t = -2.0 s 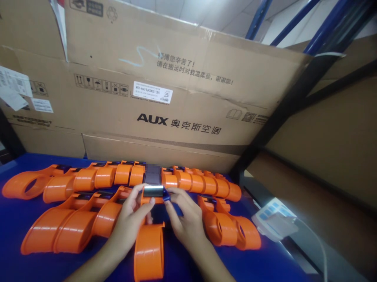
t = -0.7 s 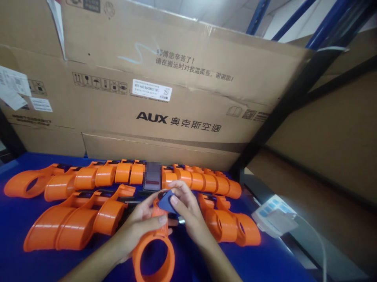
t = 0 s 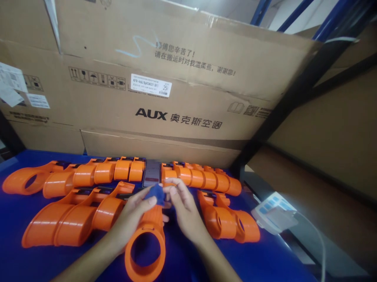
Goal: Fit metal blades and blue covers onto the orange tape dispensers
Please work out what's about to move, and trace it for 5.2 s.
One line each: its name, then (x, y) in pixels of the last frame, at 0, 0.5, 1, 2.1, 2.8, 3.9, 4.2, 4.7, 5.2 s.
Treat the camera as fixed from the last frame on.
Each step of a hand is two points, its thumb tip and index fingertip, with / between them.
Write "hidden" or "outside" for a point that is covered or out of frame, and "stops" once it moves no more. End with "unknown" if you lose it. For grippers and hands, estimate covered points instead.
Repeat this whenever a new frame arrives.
orange tape dispenser: (148, 238) (141, 229) (143, 230) (155, 231) (164, 208) (167, 208) (165, 210) (154, 204) (153, 193)
small blue side cover: (156, 195) (138, 184) (139, 186) (149, 193) (146, 194) (146, 198) (144, 196) hidden hidden
long blue cover plate: hidden hidden hidden (165, 193) (177, 184) (168, 190) (166, 192) (165, 202) (161, 207)
left hand: (156, 193)/(162, 184) (134, 179)/(156, 177) (137, 183)/(161, 186) (149, 190)/(158, 179) (149, 193)/(147, 181) (152, 195)/(146, 177) (150, 194)/(145, 177) (145, 194)/(144, 174) (151, 196)/(145, 178)

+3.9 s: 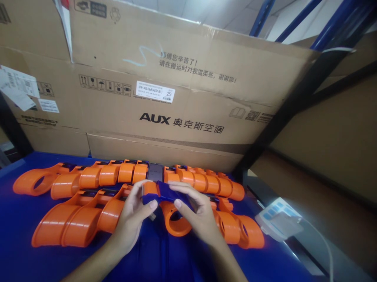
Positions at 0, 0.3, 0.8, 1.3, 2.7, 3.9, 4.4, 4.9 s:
orange tape dispenser: (170, 211) (169, 213) (158, 207) (157, 196) (174, 201) hidden hidden hidden
small blue side cover: (150, 201) (148, 199) hidden hidden (174, 191) hidden hidden hidden
long blue cover plate: (171, 193) (170, 195) (168, 205) (165, 210) (186, 191) hidden hidden hidden
left hand: (156, 198)/(150, 180) (154, 197)/(149, 180) (149, 197)/(148, 177) (155, 199)/(149, 181) (170, 228)/(161, 185) unknown
right hand: (175, 198)/(171, 187) (173, 200)/(170, 187) (163, 219)/(166, 186) (163, 218)/(164, 190) (193, 200)/(185, 177) (201, 186)/(180, 189) (200, 191)/(178, 193) (198, 191)/(178, 195)

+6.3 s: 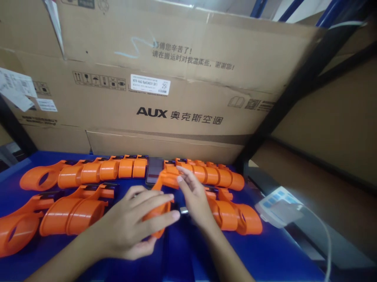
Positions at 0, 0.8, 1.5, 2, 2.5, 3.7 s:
orange tape dispenser: (159, 205) (133, 192) (130, 189) (135, 193) (144, 208) (149, 221)
metal blade: (150, 204) (150, 204) hidden hidden (172, 176) (171, 177)
left hand: (152, 226)/(177, 213) (133, 169)/(147, 173) (127, 168)/(134, 171) (135, 170)/(144, 180) (148, 177)/(149, 181) (154, 180)/(153, 183)
right hand: (179, 175)/(177, 166) (162, 190)/(157, 188) (144, 209)/(139, 206) (147, 206)/(142, 205) (179, 176)/(180, 172) (176, 176)/(180, 178)

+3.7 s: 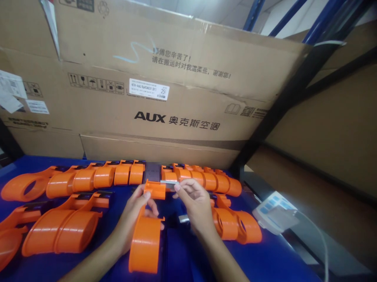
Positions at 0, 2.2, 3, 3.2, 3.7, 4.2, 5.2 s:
orange tape dispenser: (147, 233) (139, 224) (151, 240) stops
metal blade: (170, 184) (149, 177) (157, 186) (158, 186) (156, 187) stops
black blade retainer: hidden hidden (163, 192) (163, 192) (156, 193) stops
left hand: (153, 188)/(151, 190) (142, 185)/(143, 202) (159, 197)/(160, 193) (160, 198)/(161, 192) (159, 201)/(157, 195) (157, 197)/(153, 196) (157, 197)/(156, 194)
right hand: (175, 184)/(179, 185) (157, 209)/(156, 215) (166, 197)/(162, 184) (167, 198)/(162, 185) (174, 193)/(167, 186) (177, 213)/(167, 206) (173, 189)/(177, 180)

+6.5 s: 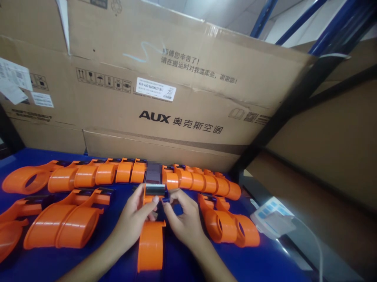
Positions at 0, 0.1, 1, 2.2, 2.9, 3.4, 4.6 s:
orange tape dispenser: (151, 236) (152, 236) (152, 241) (143, 230) (142, 232) (143, 231) (149, 245)
small blue side cover: (166, 200) (165, 201) (169, 197) (146, 184) (142, 184) (144, 185) (156, 197)
left hand: (159, 196)/(158, 191) (159, 197)/(159, 191) (161, 196)/(155, 181) (146, 181)/(158, 183) (141, 179)/(154, 181) (141, 180)/(161, 191) (155, 190)/(168, 197)
right hand: (166, 200)/(170, 208) (165, 200)/(170, 209) (174, 198)/(173, 194) (171, 195)/(169, 198) (173, 244)/(171, 227) (172, 231)/(167, 220) (177, 190)/(178, 187)

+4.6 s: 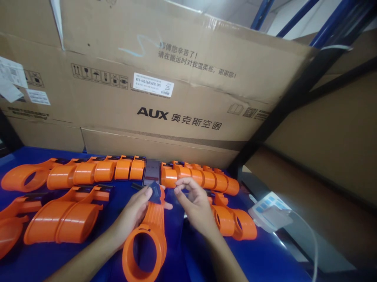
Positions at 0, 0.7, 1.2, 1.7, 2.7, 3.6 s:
orange tape dispenser: (147, 239) (149, 231) (170, 210) (169, 210) (163, 204) (155, 195)
small blue side cover: (154, 193) (149, 186) (153, 195) (153, 196) (150, 202) hidden
long blue cover plate: hidden (171, 203) (177, 190) (175, 193) (175, 198) (167, 211)
left hand: (153, 185)/(167, 192) (147, 182)/(166, 193) (151, 184)/(153, 172) (158, 196)/(155, 179) (151, 202)/(147, 173) (155, 201)/(148, 188)
right hand: (175, 185)/(177, 183) (172, 196)/(172, 192) (177, 198)/(172, 185) (173, 199)/(169, 187) (168, 204)/(170, 186) (159, 218)/(169, 190)

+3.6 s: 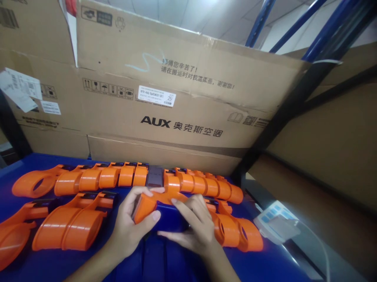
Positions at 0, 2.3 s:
right hand: (162, 226)/(172, 197) (138, 259)/(127, 228)

